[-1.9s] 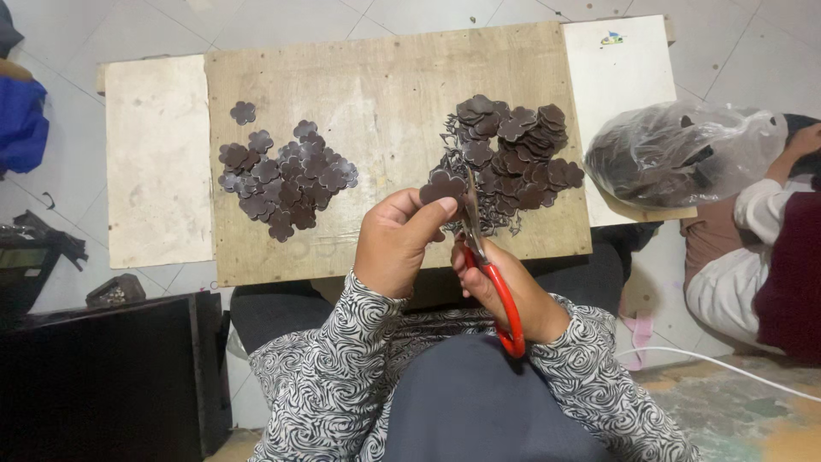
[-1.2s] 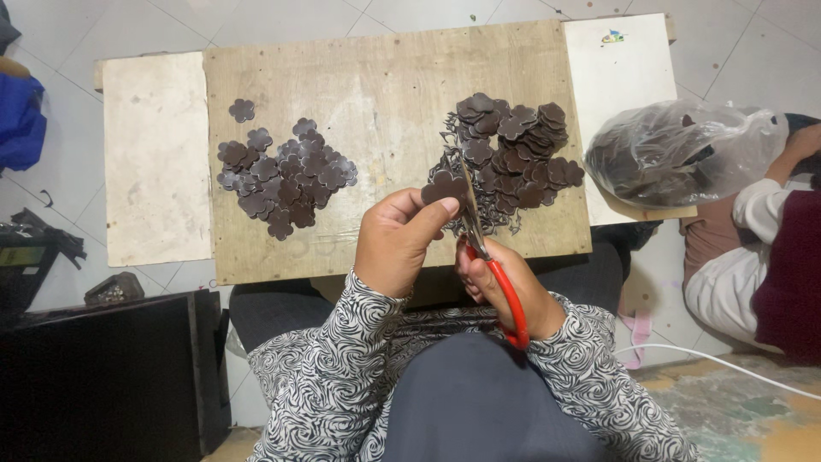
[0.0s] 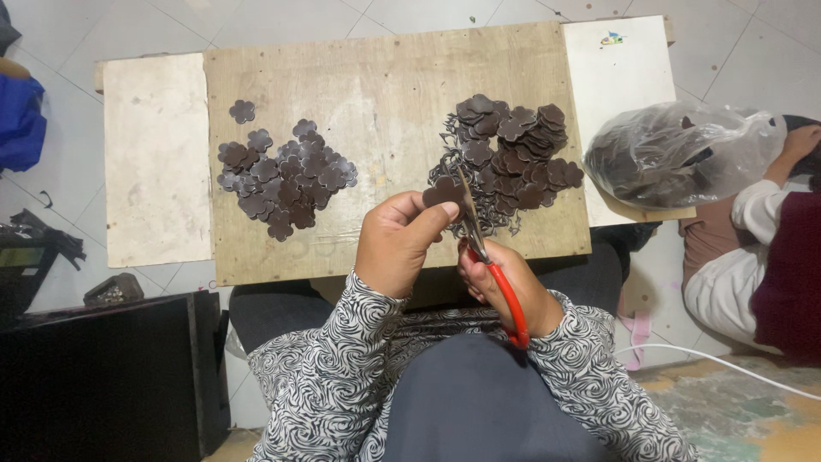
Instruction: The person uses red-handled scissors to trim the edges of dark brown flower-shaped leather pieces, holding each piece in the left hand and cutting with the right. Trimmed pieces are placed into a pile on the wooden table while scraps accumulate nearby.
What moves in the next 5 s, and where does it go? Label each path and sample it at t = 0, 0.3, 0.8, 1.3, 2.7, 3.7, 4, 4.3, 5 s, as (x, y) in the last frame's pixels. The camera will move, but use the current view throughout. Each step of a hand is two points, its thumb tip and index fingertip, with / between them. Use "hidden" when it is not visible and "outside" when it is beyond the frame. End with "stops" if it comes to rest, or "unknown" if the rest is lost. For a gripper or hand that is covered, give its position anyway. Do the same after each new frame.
dark brown leather flower piece: (444, 196) (444, 197) (447, 198) (450, 205) (461, 214) stops
right hand: (477, 267)/(472, 279) (477, 266)/(473, 279) (483, 275)/(466, 277) (478, 270)/(467, 276) (492, 280)/(460, 284) (486, 276)/(461, 286) (490, 281)/(458, 286) (480, 273)/(464, 281) (474, 267)/(464, 275)

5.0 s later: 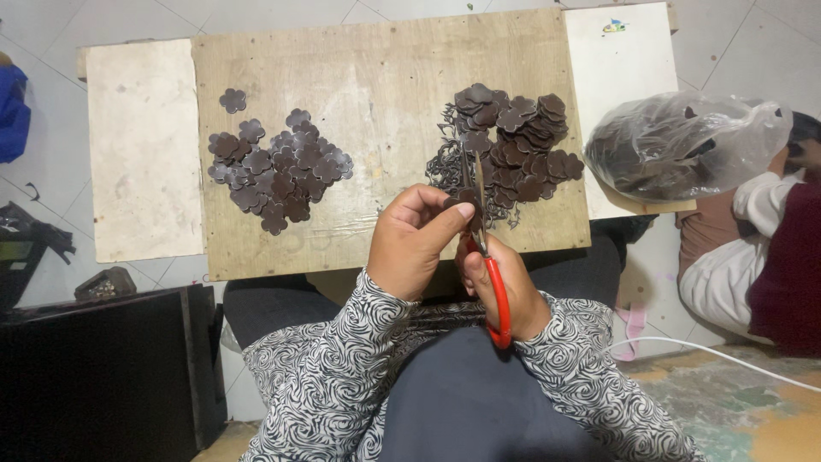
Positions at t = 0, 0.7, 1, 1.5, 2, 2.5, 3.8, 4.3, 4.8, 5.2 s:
red-handled scissors: (486, 253) (486, 253) (485, 252) (482, 253) (482, 251) (482, 248) (487, 208) (486, 212) (480, 222) (482, 222)
dark brown leather flower piece: (463, 205) (457, 208) (448, 204) (441, 203) (445, 205) (443, 199) (451, 139) (448, 141) stops
left hand: (462, 211)/(454, 209) (452, 205)/(448, 203) (446, 200)/(442, 199) (437, 197)/(434, 194) (443, 206)/(437, 200) (443, 199)/(437, 193) (456, 151)/(460, 158) (449, 155)/(456, 157) (440, 155)/(445, 162) (446, 161)/(449, 165)
right hand: (474, 258)/(463, 267) (473, 258)/(465, 269) (469, 256)/(466, 273) (466, 256)/(469, 274) (469, 259)/(466, 270) (467, 250)/(463, 266) (476, 210)/(461, 231) (473, 214)/(463, 234) (470, 230)/(464, 249) (472, 227)/(462, 245)

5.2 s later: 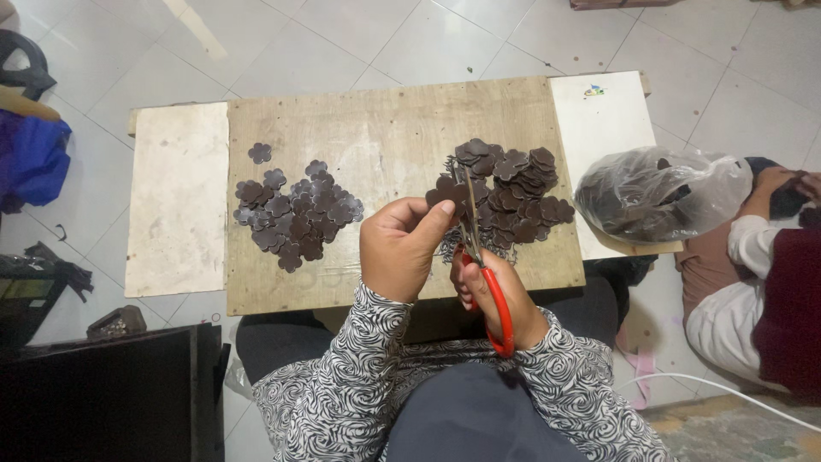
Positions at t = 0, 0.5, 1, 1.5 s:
left hand: (446, 207)/(449, 211) (441, 207)/(441, 212) (445, 211)/(449, 217) (449, 219)/(446, 228)

